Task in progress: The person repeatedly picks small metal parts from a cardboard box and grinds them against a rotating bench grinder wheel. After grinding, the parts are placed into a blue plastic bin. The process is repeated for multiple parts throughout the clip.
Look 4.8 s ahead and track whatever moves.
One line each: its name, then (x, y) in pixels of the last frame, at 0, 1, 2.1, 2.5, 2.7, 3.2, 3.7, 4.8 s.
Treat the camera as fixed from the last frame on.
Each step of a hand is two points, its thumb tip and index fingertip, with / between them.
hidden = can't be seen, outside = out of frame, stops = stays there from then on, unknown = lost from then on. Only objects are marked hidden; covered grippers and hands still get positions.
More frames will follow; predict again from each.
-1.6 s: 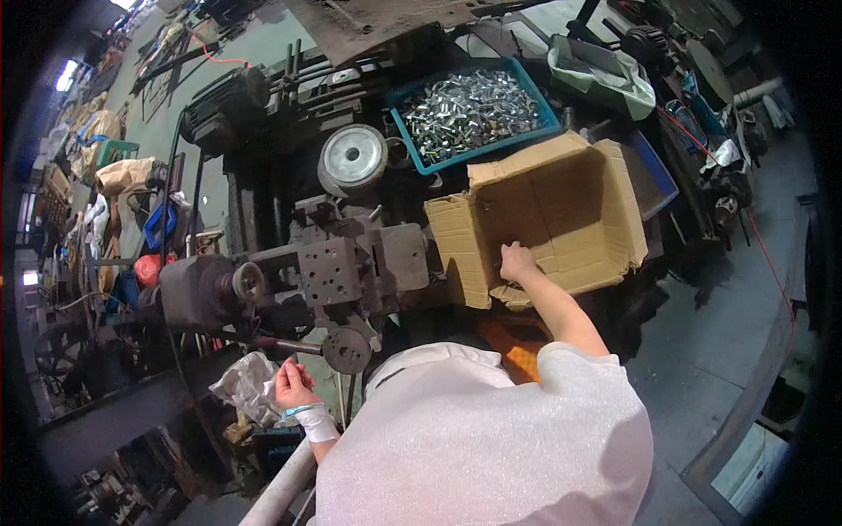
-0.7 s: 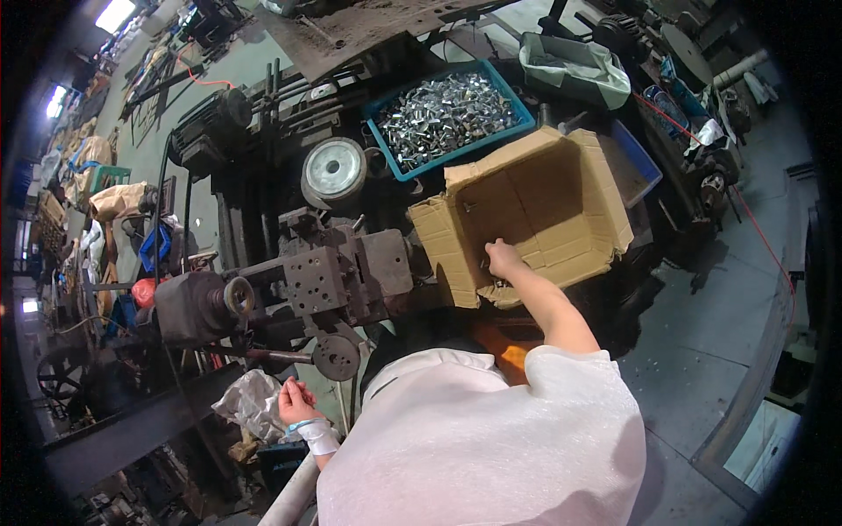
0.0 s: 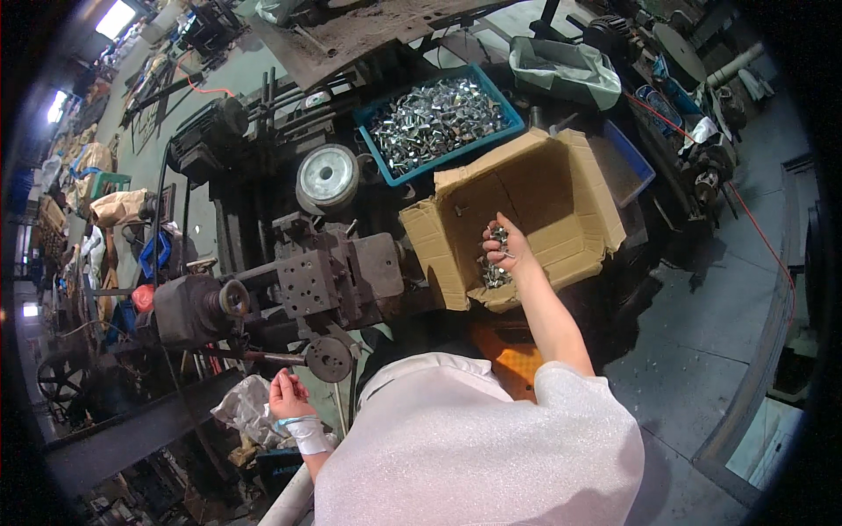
handful of small metal parts: (500, 238) (323, 347) (273, 368) (265, 341) (267, 332) (259, 325) (270, 351) (270, 346)
small shiny metal part: hidden hidden (266, 340) (267, 331) (270, 321) (266, 311) (267, 318) (272, 314)
left hand: (279, 375)/(285, 371) (320, 318)/(347, 309) (265, 340)/(275, 343) (271, 334)/(275, 331) (273, 325)/(278, 325) (264, 314)/(270, 319) (260, 324)/(269, 328) (256, 321)/(270, 323)
right hand: (501, 214)/(496, 224) (326, 349)/(321, 334) (260, 333)/(262, 327) (265, 325)/(268, 321) (267, 312)/(272, 312) (267, 300)/(271, 303) (266, 310)/(266, 307) (271, 303)/(270, 305)

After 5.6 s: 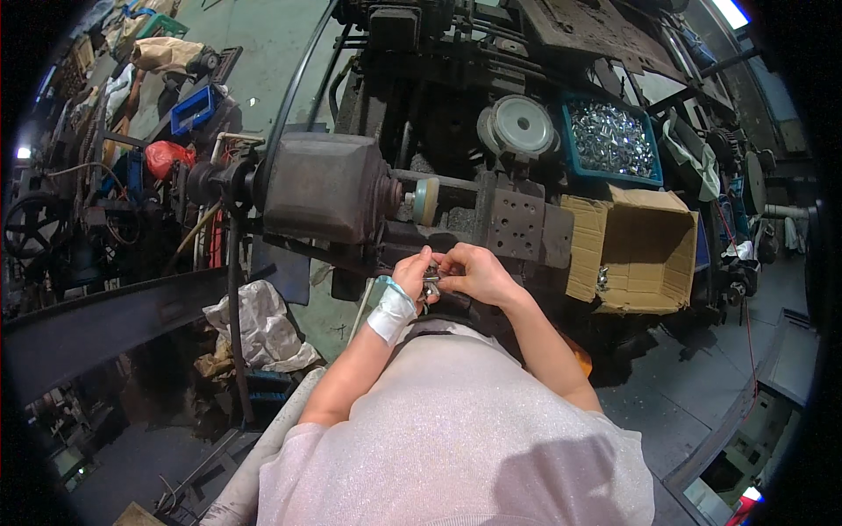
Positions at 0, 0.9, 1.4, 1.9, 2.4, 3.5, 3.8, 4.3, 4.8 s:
handful of small metal parts: (429, 284) (421, 266) (419, 247) (416, 239) (426, 276) (425, 275) (428, 291) hidden hidden
small shiny metal part: hidden (445, 254) (436, 236) (431, 229) (440, 240) hidden hidden hidden hidden
left hand: (425, 247)/(443, 259) (443, 261)/(441, 255) (436, 242)/(436, 247) (432, 232)/(432, 239) (434, 246)/(435, 252) (414, 236)/(438, 249) (428, 246)/(446, 261) (437, 257)/(437, 248) (436, 243)/(436, 242)
right hand: (446, 280)/(447, 267) (453, 256)/(449, 249) (446, 228)/(446, 230) (441, 217)/(443, 219) (446, 231)/(444, 228) (450, 238)/(445, 240) (436, 260)/(435, 252) (450, 247)/(451, 239) (443, 230)/(444, 229)

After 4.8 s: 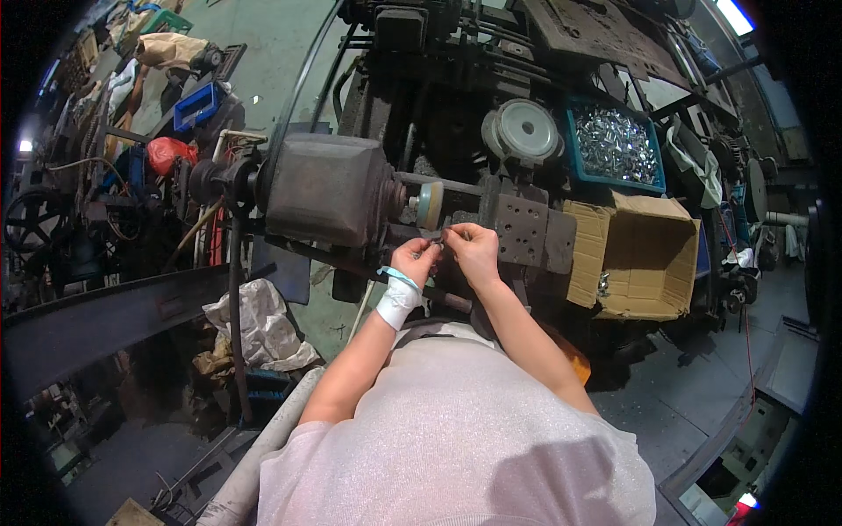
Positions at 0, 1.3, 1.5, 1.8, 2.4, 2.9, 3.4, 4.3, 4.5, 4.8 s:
handful of small metal parts: hidden hidden hidden (428, 271) (425, 268) (418, 259) (416, 256) (412, 251) (414, 256) (417, 263)
left hand: (438, 247)/(439, 246) (438, 241)/(436, 243) (438, 238)/(436, 238) (425, 239)/(435, 248) (413, 236)/(436, 250) (442, 256)/(439, 254) (436, 238)/(435, 243) (437, 245)/(435, 246) (437, 237)/(436, 240) (438, 238)/(437, 241)
right hand: (446, 233)/(447, 233) (446, 225)/(444, 227) (445, 220)/(443, 223) (455, 225)/(450, 227) (443, 260)/(443, 253) (449, 238)/(450, 235) (444, 223)/(445, 221) (447, 229)/(447, 226) (443, 225)/(443, 223) (444, 223)/(441, 224)

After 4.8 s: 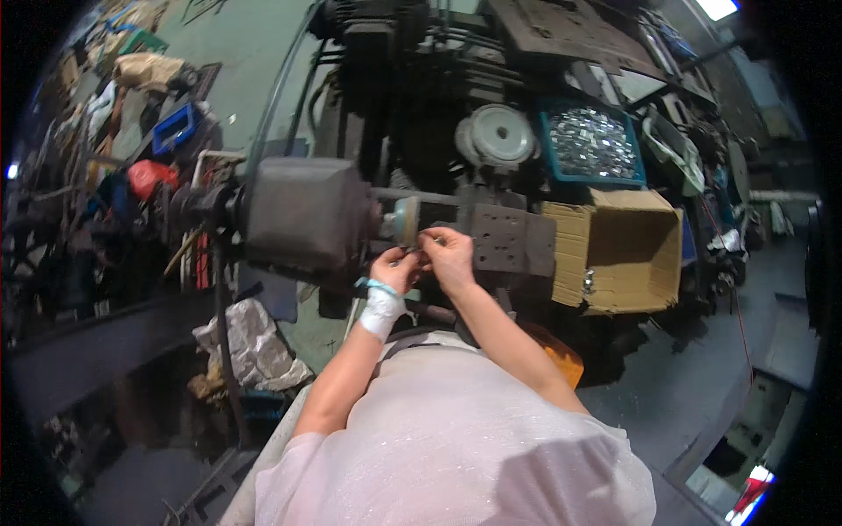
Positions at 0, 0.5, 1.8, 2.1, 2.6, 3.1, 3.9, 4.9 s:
small shiny metal part: hidden hidden (431, 277) (419, 263) (413, 247) (419, 254) (413, 247) hidden
left hand: (417, 252)/(417, 255) (415, 287)/(418, 281) (434, 295)/(433, 271) (422, 268)/(425, 269) (418, 249)/(421, 258) (411, 260)/(420, 267) (416, 253)/(415, 258) (421, 268)/(423, 266)
right hand: (421, 236)/(420, 237) (609, 165)/(587, 159) (440, 266)/(437, 266) (428, 256)/(426, 257) (424, 232)/(421, 238) (430, 245)/(424, 242) (422, 232)/(421, 235) (431, 254)/(431, 255)

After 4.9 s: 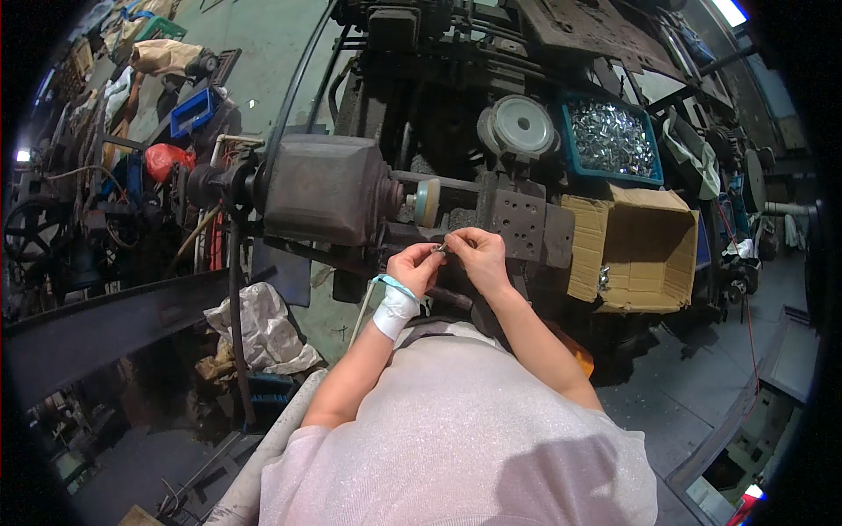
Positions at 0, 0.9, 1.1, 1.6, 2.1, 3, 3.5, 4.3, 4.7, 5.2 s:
small shiny metal part: (441, 247) (439, 236) (441, 238) (433, 232) (465, 244) hidden hidden hidden hidden hidden
small shiny metal part: hidden hidden hidden hidden hidden (440, 242) (435, 231) (441, 240) (435, 232) (467, 269)
left hand: (439, 252)/(442, 250) (429, 241)/(434, 250) (434, 241)/(439, 250) (437, 234)/(439, 242) (419, 235)/(435, 242) (435, 244)/(439, 251) (432, 234)/(433, 245) (435, 242)/(437, 247) (433, 233)/(435, 242) (398, 235)/(414, 237)
right hand: (451, 238)/(450, 239) (449, 224)/(446, 225) (447, 232)/(443, 231) (441, 219)/(440, 222) (463, 227)/(459, 229) (448, 234)/(445, 233) unknown

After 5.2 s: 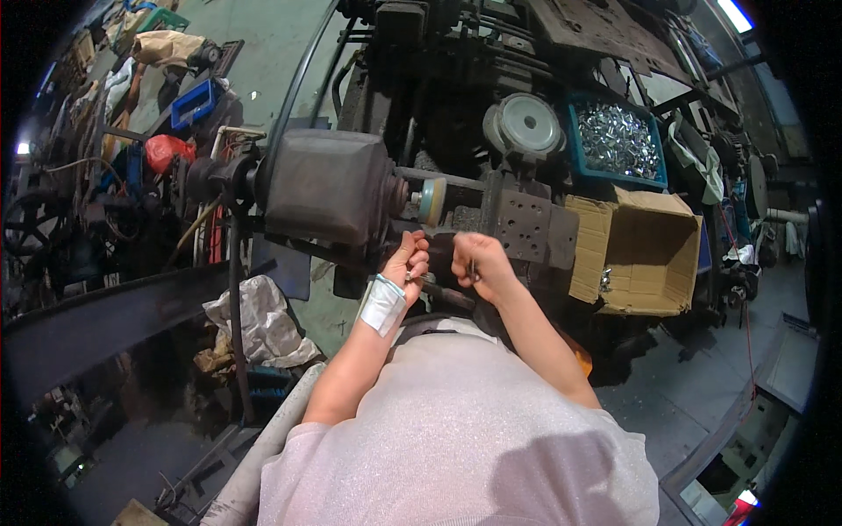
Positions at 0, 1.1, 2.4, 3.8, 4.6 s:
small shiny metal part: hidden (435, 239) (441, 233) (616, 213) hidden
left hand: (401, 233)/(418, 235) (434, 243)/(435, 245) (438, 240)/(437, 243) (414, 279)/(417, 274) (434, 317)/(433, 311)
right hand: (457, 241)/(462, 254) (445, 231)/(443, 231) (448, 225)/(446, 222) (626, 202)/(619, 199) (596, 275)/(595, 257)

